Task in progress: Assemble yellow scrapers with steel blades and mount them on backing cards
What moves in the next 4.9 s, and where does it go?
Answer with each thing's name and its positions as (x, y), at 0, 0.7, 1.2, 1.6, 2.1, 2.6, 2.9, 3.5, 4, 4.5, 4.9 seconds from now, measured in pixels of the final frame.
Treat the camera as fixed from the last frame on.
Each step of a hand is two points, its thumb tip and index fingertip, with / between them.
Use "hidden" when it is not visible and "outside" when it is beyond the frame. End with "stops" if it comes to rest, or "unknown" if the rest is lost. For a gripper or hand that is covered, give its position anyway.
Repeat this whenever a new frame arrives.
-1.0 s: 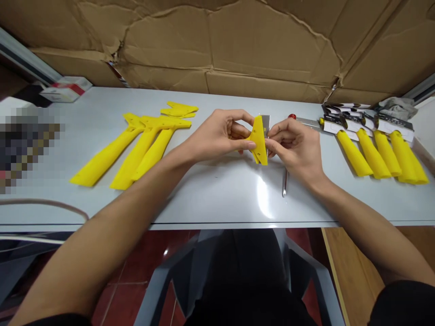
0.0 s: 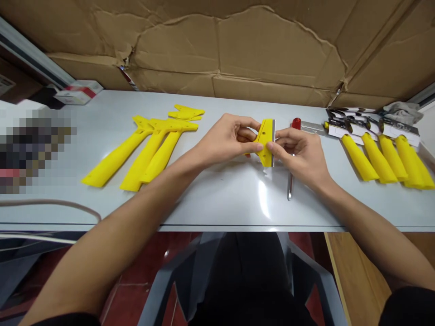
yellow scraper with steel blade: (265, 142) (265, 137) (268, 133) (268, 131) (267, 130) (269, 127) (270, 131) (268, 121) (277, 150) (279, 154) (280, 158)
left hand: (270, 152)/(267, 138) (279, 147)/(263, 149) (285, 146)/(265, 149) (280, 144)/(266, 146) (279, 142)/(260, 148) (281, 139)/(266, 134) (286, 143)/(270, 141) (278, 134)/(266, 129) (268, 149)/(265, 156) (274, 162)/(261, 166) (274, 167)/(262, 170)
right hand: (264, 147)/(269, 142) (271, 145)/(270, 146) (273, 139)/(272, 141) (277, 139)/(271, 138) (274, 142)/(270, 142) (282, 141)/(270, 142) (274, 141)/(273, 146) (300, 166)/(304, 163) (305, 142)/(307, 140) (282, 143)/(281, 139) (276, 146)/(281, 144)

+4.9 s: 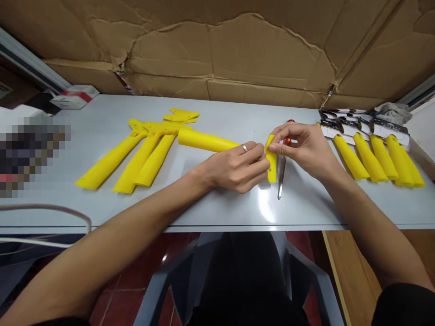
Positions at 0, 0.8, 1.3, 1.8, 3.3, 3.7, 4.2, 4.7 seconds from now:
yellow scraper with steel blade: (269, 158) (270, 160) (267, 150) (252, 123) (256, 125) (255, 125) (257, 124) (260, 125)
left hand: (263, 167)/(252, 171) (262, 169)/(258, 170) (254, 152)/(254, 160) (251, 127)/(247, 132) (273, 134)/(243, 134) (274, 137)/(246, 138) (280, 139)/(247, 138) (281, 142)/(245, 138)
right hand: (264, 147)/(272, 145) (266, 148)/(266, 135) (283, 131)/(279, 129) (301, 144)/(298, 144) (283, 139)/(280, 131) (265, 149)/(264, 141) (264, 153)/(274, 139) (266, 146)/(271, 139)

